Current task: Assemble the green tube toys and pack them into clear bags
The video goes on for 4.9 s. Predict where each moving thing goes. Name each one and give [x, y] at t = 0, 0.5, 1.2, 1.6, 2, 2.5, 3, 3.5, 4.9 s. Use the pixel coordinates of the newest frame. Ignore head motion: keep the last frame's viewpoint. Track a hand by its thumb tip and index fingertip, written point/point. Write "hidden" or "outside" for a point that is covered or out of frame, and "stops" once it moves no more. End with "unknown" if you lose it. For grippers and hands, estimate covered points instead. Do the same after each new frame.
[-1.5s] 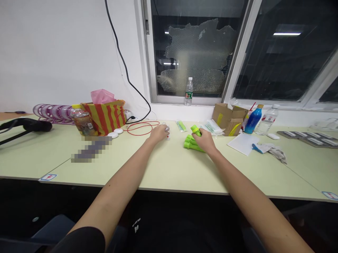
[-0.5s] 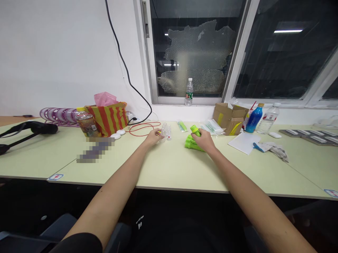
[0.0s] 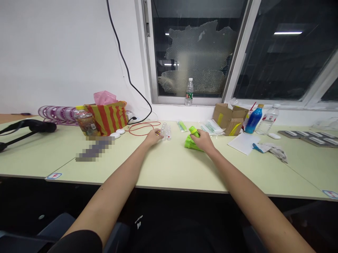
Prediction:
green toy tube: [197, 134] [193, 138] [191, 140] [192, 140] [196, 143] [196, 141] [194, 141] [192, 134] [194, 135]
small yellow ring: hidden hidden hidden hidden hidden hidden hidden [176, 129] [156, 137]
left hand: [164, 137]/[162, 132] [174, 132]/[174, 127] [187, 141]/[191, 137] [186, 138]/[191, 136] [183, 136]/[184, 136] [178, 131]/[179, 132] unknown
right hand: [192, 135]/[197, 138] [188, 139]/[191, 141] [185, 142]/[189, 145] [187, 142]/[191, 144] [187, 143]/[190, 145] [184, 140]/[188, 140] [183, 139]/[186, 140] [187, 134]/[190, 137] [189, 136]/[194, 139]

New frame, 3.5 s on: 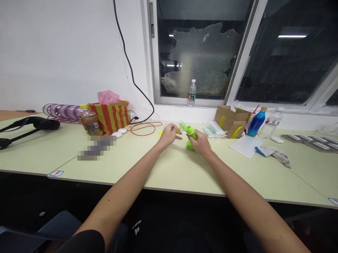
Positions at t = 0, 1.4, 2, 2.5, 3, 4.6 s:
green toy tube: [194, 136] [196, 137] [199, 135] [208, 137] [200, 140] [200, 140]
small yellow ring: [178, 131] [158, 138] stops
left hand: [178, 128]/[177, 130] [157, 141]/[159, 142] [159, 140]/[159, 140] [150, 138]/[153, 135] [150, 137]/[153, 135] [153, 134]/[154, 133]
right hand: [189, 135]/[192, 139] [191, 137]/[196, 141] [194, 135]/[197, 138] [207, 138]/[206, 134] [202, 137]/[200, 138] unknown

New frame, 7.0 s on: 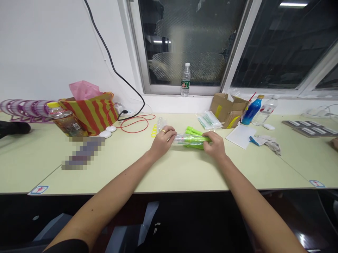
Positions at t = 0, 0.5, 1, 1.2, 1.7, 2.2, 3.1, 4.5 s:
clear plastic cap: [177, 139] [178, 139] [178, 139] [179, 139] [178, 140] [178, 140] [178, 136] [181, 134]
left hand: [174, 136]/[177, 135] [175, 136]/[177, 133] [176, 137]/[179, 134] [175, 136]/[178, 134] [175, 136]/[177, 136] [173, 135]/[176, 136] [172, 129]/[170, 131] [175, 136]/[177, 133]

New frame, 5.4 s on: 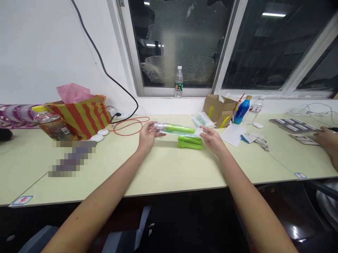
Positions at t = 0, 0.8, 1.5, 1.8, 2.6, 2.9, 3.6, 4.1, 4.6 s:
green toy tube: [179, 129] [164, 120] [170, 123] [170, 123] [177, 135] [169, 146] [169, 141] [171, 149] [172, 147]
clear plastic bag: [183, 131] [194, 124] [193, 115] [189, 119] [186, 121] stops
clear plastic cap: [160, 127] [143, 121] [149, 127] [150, 127] [158, 129] [157, 132] [159, 130] [162, 133] [160, 133]
left hand: [158, 126]/[157, 123] [143, 120]/[140, 120] [147, 126]/[146, 126] [147, 126]/[147, 126] [156, 126]/[155, 129] [156, 123]/[158, 126] [158, 118]/[155, 126] [165, 119]/[158, 129] [162, 118]/[158, 127]
right hand: [200, 134]/[201, 128] [211, 131]/[212, 131] [197, 121]/[198, 118] [192, 121]/[193, 121] [182, 137]/[176, 142] [165, 144]/[161, 153] [164, 142]/[168, 143] [163, 144]/[166, 150] [165, 139]/[164, 147]

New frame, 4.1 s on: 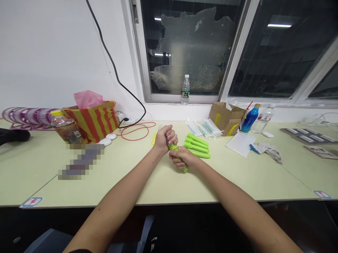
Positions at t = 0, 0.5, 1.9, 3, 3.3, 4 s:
green toy tube: [178, 157] [179, 155] [182, 149] [185, 150] [192, 146] [192, 146]
clear plastic cap: [170, 140] [167, 140] [173, 133] [158, 128] [161, 140] [154, 132]
clear insert with pink dot: hidden hidden [175, 136] [171, 135] [168, 145] [167, 146]
left hand: [173, 126]/[165, 136] [170, 125]/[165, 134] [175, 131]/[174, 127] [169, 131]/[168, 131] [169, 140]/[169, 139] [160, 136]/[158, 131]
right hand: [171, 152]/[172, 158] [172, 147]/[171, 154] [176, 146]/[179, 142] [178, 147]/[182, 144] [185, 140]/[190, 139] [185, 141]/[188, 140]

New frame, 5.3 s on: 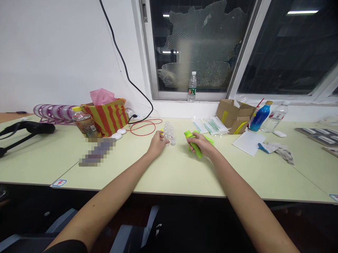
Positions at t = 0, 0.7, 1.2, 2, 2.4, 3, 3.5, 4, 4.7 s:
green toy tube: [193, 144] [192, 157] [196, 155] [192, 152] [188, 149] [190, 145] [193, 143] stops
small yellow ring: hidden hidden hidden hidden hidden [160, 134] [151, 133] [158, 140] [160, 142]
left hand: [169, 142]/[164, 134] [186, 158]/[182, 154] [187, 155]/[187, 154] [179, 145]/[180, 146] [174, 139]/[175, 141] [160, 133]/[160, 134] [150, 134]/[152, 132] [156, 143]/[158, 139] [158, 144]/[160, 141]
right hand: [187, 139]/[191, 139] [184, 158]/[186, 160] [188, 154]/[189, 158] [181, 147]/[187, 153] [178, 145]/[185, 149] [185, 143]/[188, 146] [190, 140]/[191, 143] stops

